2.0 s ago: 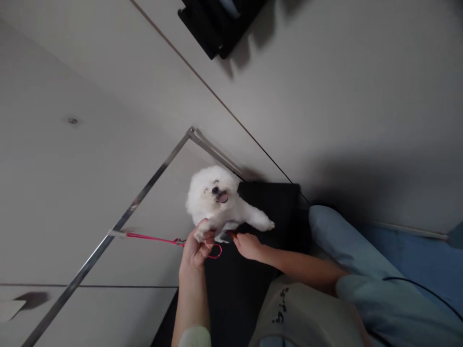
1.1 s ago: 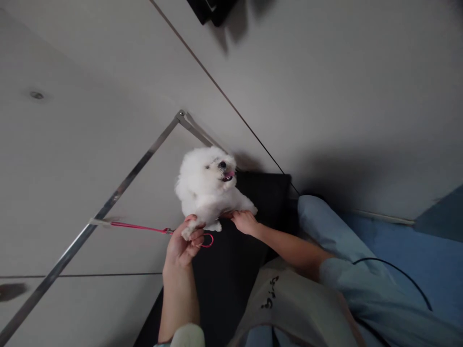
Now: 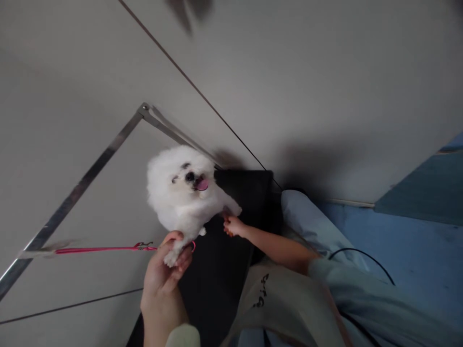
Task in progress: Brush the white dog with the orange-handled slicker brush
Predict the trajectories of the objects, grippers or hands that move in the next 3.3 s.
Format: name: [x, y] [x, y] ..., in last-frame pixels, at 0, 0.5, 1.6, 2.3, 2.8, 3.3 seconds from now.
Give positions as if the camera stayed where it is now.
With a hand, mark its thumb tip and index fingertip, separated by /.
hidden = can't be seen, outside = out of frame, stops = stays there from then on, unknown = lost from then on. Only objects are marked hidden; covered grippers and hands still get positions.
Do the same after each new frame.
fluffy white dog: [185, 193] [185, 198] [169, 234] [172, 237] [173, 239] [147, 264]
orange-handled slicker brush: [226, 220] [238, 229] [233, 215] [231, 223] [233, 229] [201, 244]
left hand: [179, 242]/[179, 241] [178, 246]/[179, 247] [167, 294]/[164, 306] [173, 310]/[170, 322] [216, 243]/[216, 244] [185, 256]/[193, 251]
right hand: [228, 229]/[226, 227] [230, 231]/[229, 233] [230, 221]/[233, 222] [231, 224]/[235, 226] [238, 232]/[236, 233] [212, 244]/[218, 254]

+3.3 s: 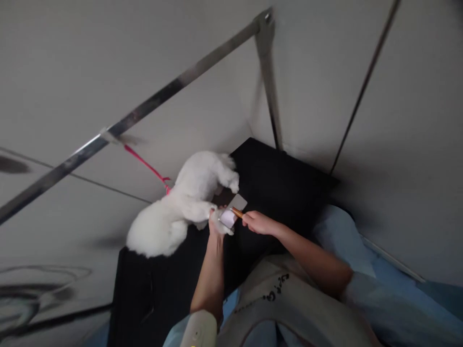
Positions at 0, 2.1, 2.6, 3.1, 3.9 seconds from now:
fluffy white dog: [184, 200] hidden hidden [148, 261] [153, 260]
orange-handled slicker brush: [234, 211] [185, 259] [188, 245] [172, 278] [182, 262]
right hand: [246, 218]/[246, 230] [199, 244]/[198, 247] [196, 248]/[195, 251] [189, 267]/[188, 270] [190, 265]/[193, 270]

